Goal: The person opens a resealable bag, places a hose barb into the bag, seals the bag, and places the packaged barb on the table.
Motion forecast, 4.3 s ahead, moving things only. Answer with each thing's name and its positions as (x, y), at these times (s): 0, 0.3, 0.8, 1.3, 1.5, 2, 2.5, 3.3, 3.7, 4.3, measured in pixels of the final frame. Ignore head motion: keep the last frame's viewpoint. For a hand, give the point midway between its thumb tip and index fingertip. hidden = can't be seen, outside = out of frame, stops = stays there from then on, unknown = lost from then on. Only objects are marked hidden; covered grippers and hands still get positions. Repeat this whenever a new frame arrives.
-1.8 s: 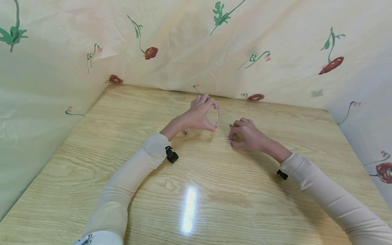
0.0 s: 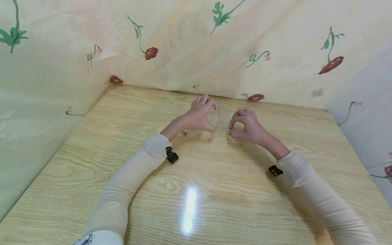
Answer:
small metal hose barb: (230, 129) (230, 125) (229, 118) (224, 111) (222, 111) (221, 111) (220, 112) (216, 114) (215, 115) hidden
right hand: (238, 130) (238, 126) (237, 119) (232, 112) (231, 111) (230, 113) (228, 114) (224, 115) stops

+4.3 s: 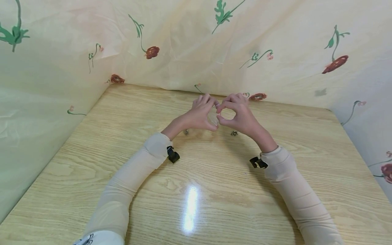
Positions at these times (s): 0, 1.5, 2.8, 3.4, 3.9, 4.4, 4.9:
right hand: (225, 115) (240, 120) (245, 131) (244, 134) stops

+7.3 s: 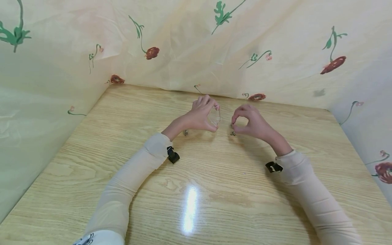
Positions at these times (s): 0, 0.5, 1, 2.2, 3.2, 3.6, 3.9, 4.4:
small metal hose barb: (232, 125) (230, 118) (226, 113) (222, 113) (219, 113) (219, 114) hidden hidden
right hand: (240, 125) (238, 119) (234, 115) (230, 114) (226, 115) (226, 115) (226, 115) (232, 116)

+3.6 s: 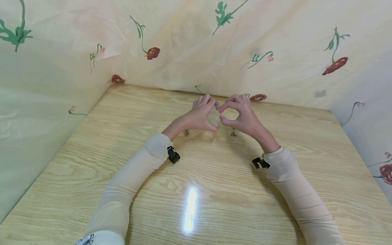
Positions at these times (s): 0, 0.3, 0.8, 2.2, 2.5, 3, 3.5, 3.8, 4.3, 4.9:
right hand: (227, 115) (227, 115) (232, 117) (244, 133) (243, 134) (241, 136) stops

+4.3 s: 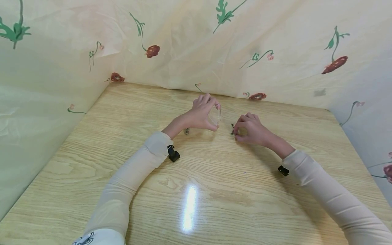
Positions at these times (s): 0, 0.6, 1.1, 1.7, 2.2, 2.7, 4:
small metal hose barb: (235, 134) (235, 135) (236, 134) (235, 131) (234, 127) (232, 123) (225, 112)
right hand: (242, 136) (243, 137) (244, 136) (243, 131) (242, 128) (240, 123) (233, 113)

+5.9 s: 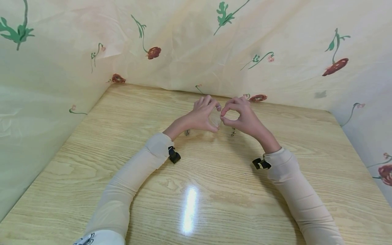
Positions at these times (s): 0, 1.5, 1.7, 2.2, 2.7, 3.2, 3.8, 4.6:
right hand: (229, 118) (231, 116) (234, 117) (240, 125) (241, 131) (241, 134) (240, 136) (239, 137)

